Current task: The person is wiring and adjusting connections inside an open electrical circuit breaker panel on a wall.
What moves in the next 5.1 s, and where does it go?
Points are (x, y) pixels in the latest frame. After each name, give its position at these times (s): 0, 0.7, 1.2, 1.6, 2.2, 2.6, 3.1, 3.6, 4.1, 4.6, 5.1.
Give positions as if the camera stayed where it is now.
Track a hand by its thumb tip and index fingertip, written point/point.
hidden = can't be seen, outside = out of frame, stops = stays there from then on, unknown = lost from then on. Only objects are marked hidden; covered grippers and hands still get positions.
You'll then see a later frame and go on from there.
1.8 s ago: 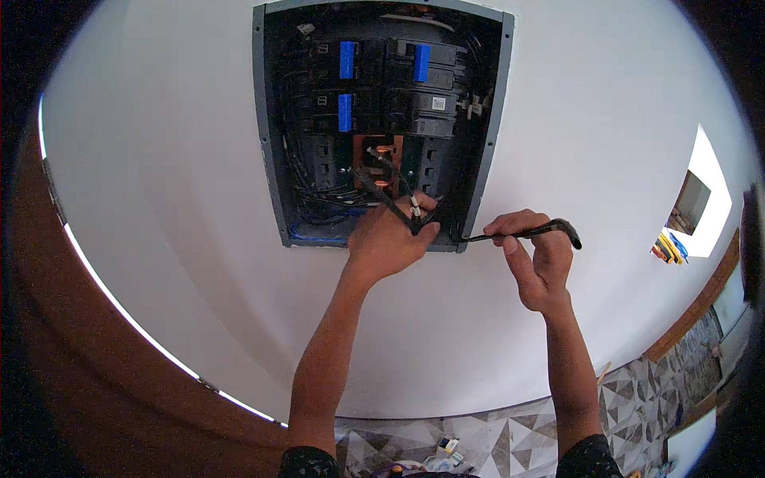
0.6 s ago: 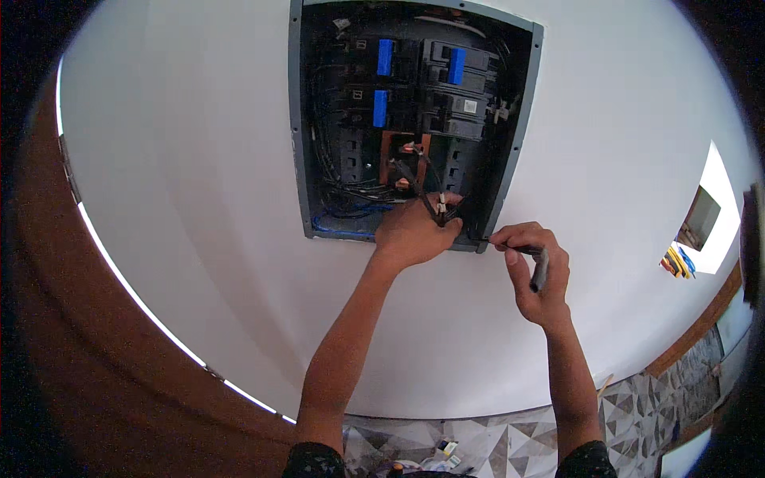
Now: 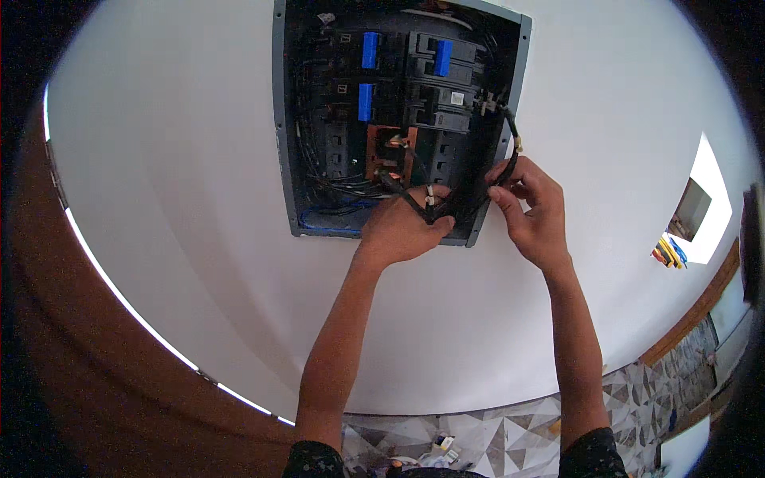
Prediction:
black wire with beige tape label: (514, 158) (525, 185) (483, 279) (542, 233) (527, 259) (529, 272) (517, 282) (512, 290) (501, 295) (490, 292) (484, 294)
left hand: (451, 221)/(445, 192) (428, 228)/(451, 191) (459, 204)/(452, 195) (452, 213)/(455, 193) (446, 216)/(451, 203) (457, 204)/(447, 204) (463, 206)/(446, 207) (461, 204)/(437, 211) (463, 206)/(448, 210) (452, 211)/(437, 194) (457, 206)/(440, 218)
right hand: (494, 188)/(499, 182) (502, 209)/(505, 203) (479, 261)/(484, 252) (520, 234)/(517, 227) (502, 251)/(509, 245) (503, 262)/(507, 253) (489, 269)/(500, 262) (483, 273)/(496, 266) (481, 276)/(492, 271) (471, 264)/(485, 263) (462, 263)/(476, 258)

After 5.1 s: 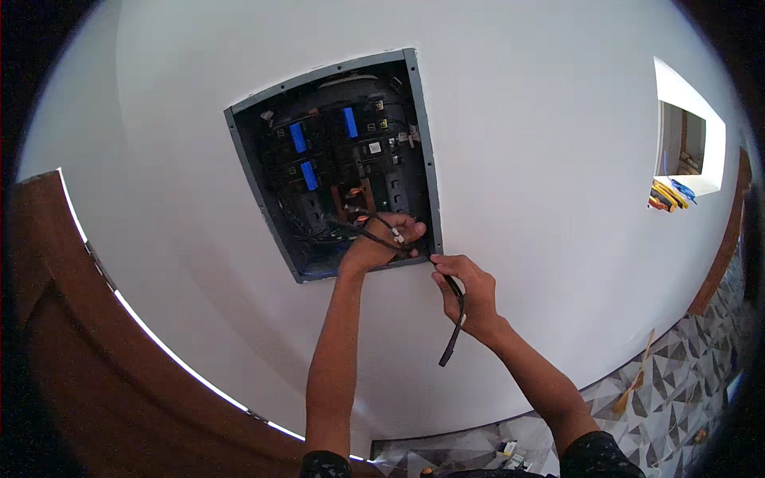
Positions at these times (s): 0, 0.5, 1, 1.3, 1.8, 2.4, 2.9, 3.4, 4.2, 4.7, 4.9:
black wire with beige tape label: (459, 296) (469, 287) (479, 276) (477, 280) (470, 270) (426, 170) (428, 170) (425, 176) (426, 173) (444, 213) (451, 211)
black wire pair with white tags: (397, 235) (393, 236) (385, 238) (392, 241) (393, 240) (404, 236) (396, 230) (406, 234) (412, 238) (406, 229) (415, 231)
left hand: (424, 226)/(415, 241) (422, 228)/(412, 239) (418, 234)/(395, 244) (420, 231)/(401, 244) (426, 238)/(405, 241) (425, 231)/(425, 230) (423, 230)/(429, 229) (434, 231)/(429, 228) (443, 241)/(433, 219) (430, 229)/(427, 216) (434, 231)/(430, 218)
right hand: (435, 275)/(442, 267) (436, 272)/(441, 264) (449, 261)/(443, 256) (443, 266)/(443, 257) (444, 263)/(443, 259) (416, 190)/(412, 151) (418, 181)/(422, 154) (418, 180)/(421, 161) (415, 184)/(423, 166) (437, 216)/(442, 220) (454, 214)/(454, 209)

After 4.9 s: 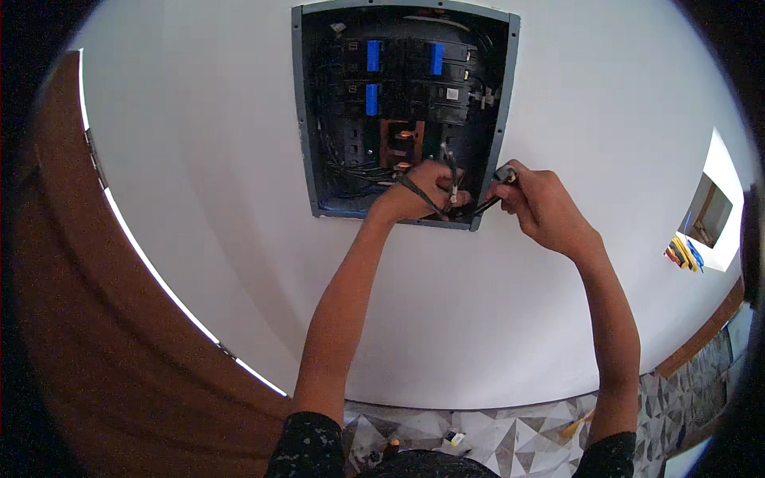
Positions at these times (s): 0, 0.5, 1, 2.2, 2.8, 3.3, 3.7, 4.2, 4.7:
black wire with beige tape label: (502, 186) (473, 220) (509, 158) (504, 142) (489, 124) (478, 132) (468, 131) (449, 152) (445, 173)
black wire pair with white tags: (453, 196) (447, 193) (441, 192) (429, 182) stops
piece of black electrical tape: hidden hidden hidden hidden hidden hidden hidden (389, 143) (414, 180)
left hand: (472, 201)/(469, 188) (460, 197)/(457, 183) (467, 202)/(467, 189) (475, 267)/(470, 239) (474, 172)/(470, 161) (466, 173)/(468, 160) (471, 179)/(470, 167) (455, 159)/(454, 144) (444, 191)/(436, 166)
right hand: (505, 190)/(505, 186) (469, 222)/(469, 221) (477, 190)/(480, 190) (502, 159)/(502, 148) (487, 114)/(486, 92) (482, 125)/(479, 108) (471, 130)/(456, 107) (482, 165)/(477, 141) (464, 187)/(459, 166)

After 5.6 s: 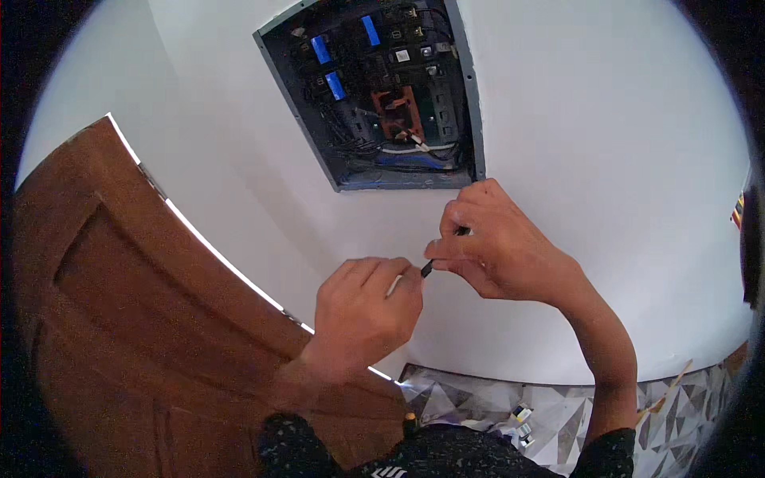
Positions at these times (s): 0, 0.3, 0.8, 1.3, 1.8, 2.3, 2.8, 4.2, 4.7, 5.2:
black wire with beige tape label: (461, 232) (452, 236) (442, 253) (445, 216) (432, 265) (444, 254) (438, 259) (425, 242) (473, 215) (470, 191)
piece of black electrical tape: (426, 270) (426, 280) (430, 274) (428, 221) (421, 277) (435, 261) (422, 264) (397, 252) (434, 311) hidden
left hand: (409, 282)/(410, 278) (412, 286)/(408, 287) (425, 285)/(429, 299) (411, 254)/(420, 265) (414, 272)/(408, 268) (432, 241)/(432, 246) (394, 274)/(423, 271) (377, 237)/(389, 252) (416, 326)/(401, 320) (425, 363)/(411, 361)
right hand: (447, 266)/(443, 260) (444, 274)/(444, 272) (452, 253)/(451, 250) (453, 220)/(450, 210) (440, 269)/(433, 262) (456, 261)/(448, 263) (450, 266)/(448, 267) (427, 255)/(430, 250) (442, 319)/(465, 304) (473, 301)/(483, 278)

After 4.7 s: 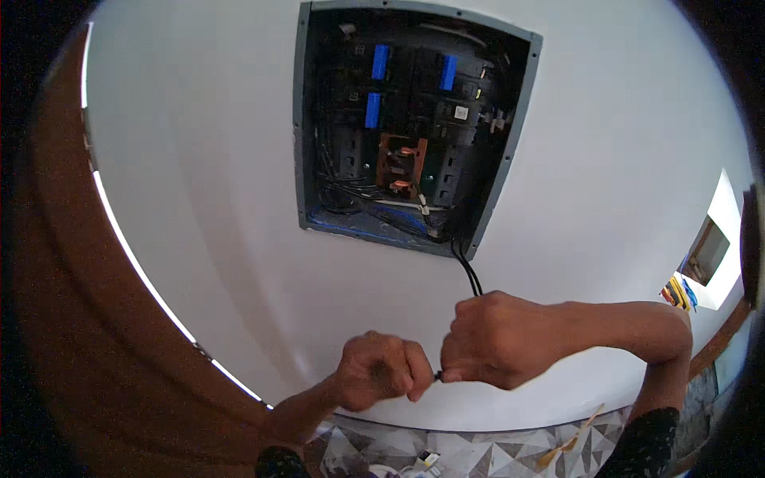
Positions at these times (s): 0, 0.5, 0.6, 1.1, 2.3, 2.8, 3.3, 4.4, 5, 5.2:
black wire with beige tape label: (475, 284) (474, 261) (435, 338) (399, 257) (481, 157) (477, 174) (464, 186) (470, 186) (477, 165) (497, 139)
plain black wire: hidden hidden hidden hidden (487, 137) (488, 158) (486, 164) (442, 245) stops
left hand: (416, 392)/(399, 386) (379, 419)/(361, 417) (416, 382)/(406, 383) (424, 372)/(421, 343) (490, 198)/(483, 188) (487, 198)/(478, 174) (466, 182)/(452, 163) (479, 193)/(481, 179) (488, 179)/(481, 164) (491, 167)/(485, 165)
right hand: (447, 385)/(461, 369) (474, 366)/(486, 346) (447, 356)/(432, 332) (516, 354)/(534, 313) (501, 171)/(496, 158) (496, 189)/(491, 169) (495, 193)/(489, 175) (492, 197)/(485, 191) (499, 170)/(493, 162) (499, 137)/(500, 124)

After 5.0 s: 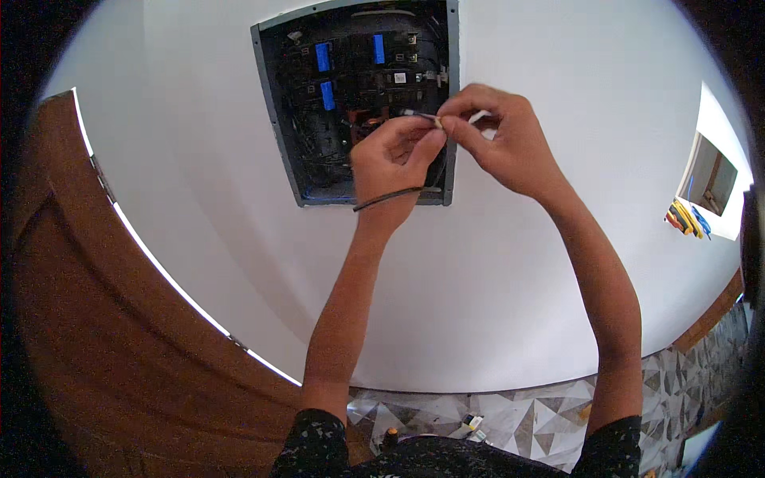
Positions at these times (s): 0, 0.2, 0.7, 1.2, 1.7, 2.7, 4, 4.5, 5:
black wire with beige tape label: (438, 122) (455, 95) (447, 95) (428, 106) (440, 104) (455, 78) (450, 88) (453, 73) (512, 169)
left hand: (441, 130)/(434, 119) (449, 121)/(446, 120) (442, 175)/(432, 166) (434, 178)/(427, 171) (438, 179)/(437, 166) (447, 169)/(438, 154) (448, 145)/(451, 125) (453, 141)/(454, 122) (462, 150)/(463, 138)
right hand: (447, 121)/(442, 115) (446, 92)/(445, 80) (436, 102)/(431, 82) (462, 96)/(450, 88) (454, 111)/(445, 98) (449, 81)/(442, 63) (455, 87)/(438, 76) (456, 77)/(441, 67) (527, 195)/(530, 184)

